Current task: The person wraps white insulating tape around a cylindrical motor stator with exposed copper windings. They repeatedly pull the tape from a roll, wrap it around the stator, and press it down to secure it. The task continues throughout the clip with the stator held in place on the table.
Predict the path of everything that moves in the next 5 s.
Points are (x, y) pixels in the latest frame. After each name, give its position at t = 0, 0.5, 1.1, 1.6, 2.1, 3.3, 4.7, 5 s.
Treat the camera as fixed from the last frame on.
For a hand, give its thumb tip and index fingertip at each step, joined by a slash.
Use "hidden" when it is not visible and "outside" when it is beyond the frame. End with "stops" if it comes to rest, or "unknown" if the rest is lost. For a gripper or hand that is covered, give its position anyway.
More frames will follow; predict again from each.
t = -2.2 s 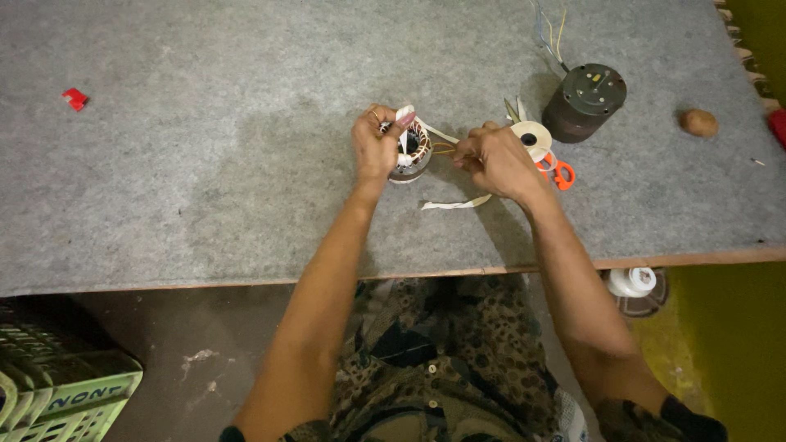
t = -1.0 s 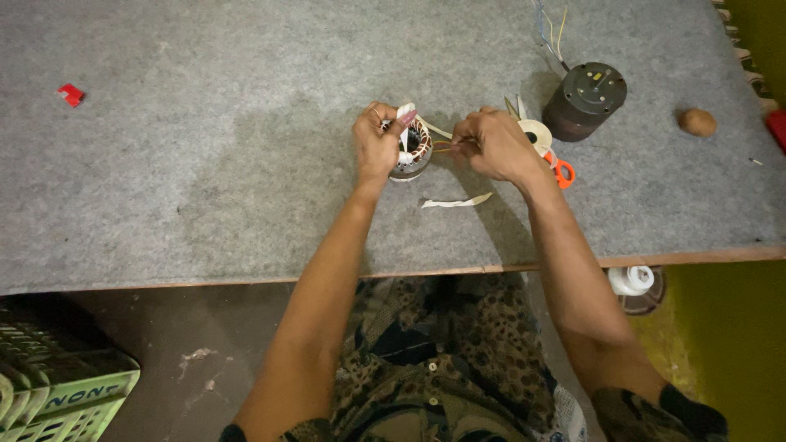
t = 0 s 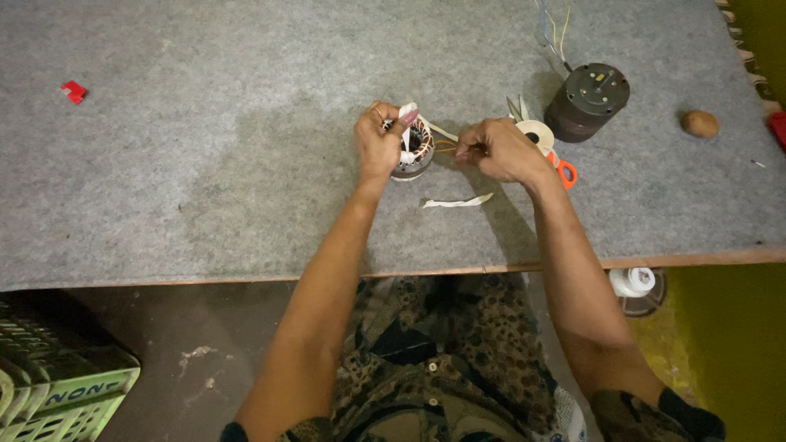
right hand: (475, 158)/(460, 154) (474, 154)/(461, 151) (475, 152)/(464, 147) (473, 154)/(460, 150) (472, 152)/(466, 149) (428, 138)/(428, 140) (469, 183)/(466, 177) (466, 186)/(467, 180)

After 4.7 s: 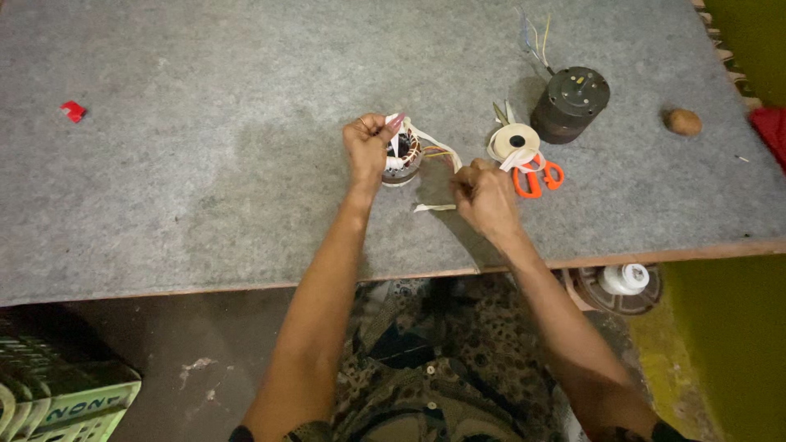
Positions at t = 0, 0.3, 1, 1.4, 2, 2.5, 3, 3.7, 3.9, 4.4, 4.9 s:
long white insulating tape strip: (430, 139) (429, 140) (429, 142) (427, 142) (425, 139) (421, 138) (414, 149) (418, 177) stops
left hand: (398, 121)/(393, 133) (397, 121)/(394, 131) (398, 122)/(398, 130) (399, 122)/(397, 129) (403, 125)/(396, 128) (401, 146)/(400, 143) (401, 180)/(407, 173) (404, 185)/(408, 179) (405, 187)/(408, 179) (408, 187)/(409, 180) (411, 190)/(411, 185)
right hand: (458, 187)/(455, 181) (455, 190)/(456, 185) (452, 184)/(454, 182) (449, 184)/(450, 182) (432, 185)/(426, 175) (423, 173)/(421, 171) (436, 152)/(432, 148) (400, 146)/(402, 137) (401, 140)/(403, 138) (399, 151)/(397, 139) (393, 143)/(392, 137)

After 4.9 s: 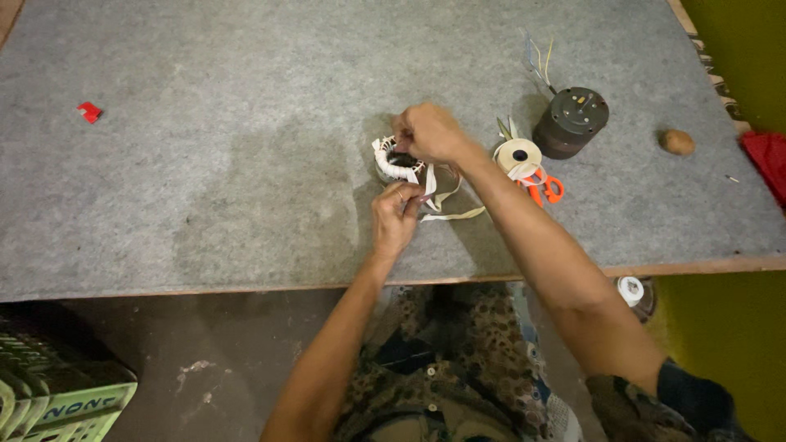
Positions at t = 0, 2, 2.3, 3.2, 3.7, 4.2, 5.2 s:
long white insulating tape strip: (431, 180) (445, 132) (430, 144) (427, 149) (420, 160) (415, 156) (418, 92)
left hand: (422, 196)/(422, 190) (429, 212)/(427, 205) (433, 203)/(427, 200) (422, 185)/(408, 184) (415, 182)/(413, 182) (418, 186)/(415, 186) (428, 201)/(425, 197)
right hand: (405, 150)/(404, 144) (518, 33)/outside (455, 161)/(452, 151) (436, 145)/(441, 132) (417, 149)/(434, 149) (408, 137)/(415, 137) (422, 23)/(428, 36)

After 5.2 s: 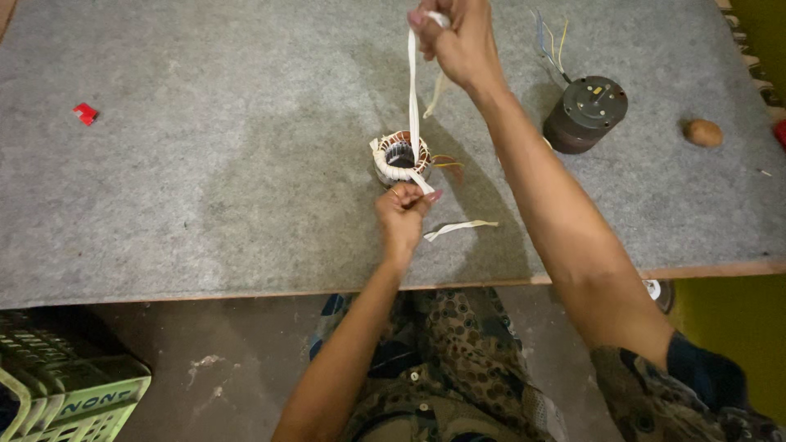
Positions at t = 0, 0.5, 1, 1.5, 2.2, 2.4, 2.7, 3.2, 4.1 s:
long white insulating tape strip: (413, 86) (402, 65) (407, 83) (413, 99) (414, 99) (418, 101) (421, 103) (414, 99) (399, 106)
left hand: (428, 199)/(425, 194) (431, 199)/(424, 181) (429, 187)/(417, 181) (419, 180)/(416, 180) (415, 187)/(413, 185) stops
right hand: (413, 14)/(421, 27) outside unknown

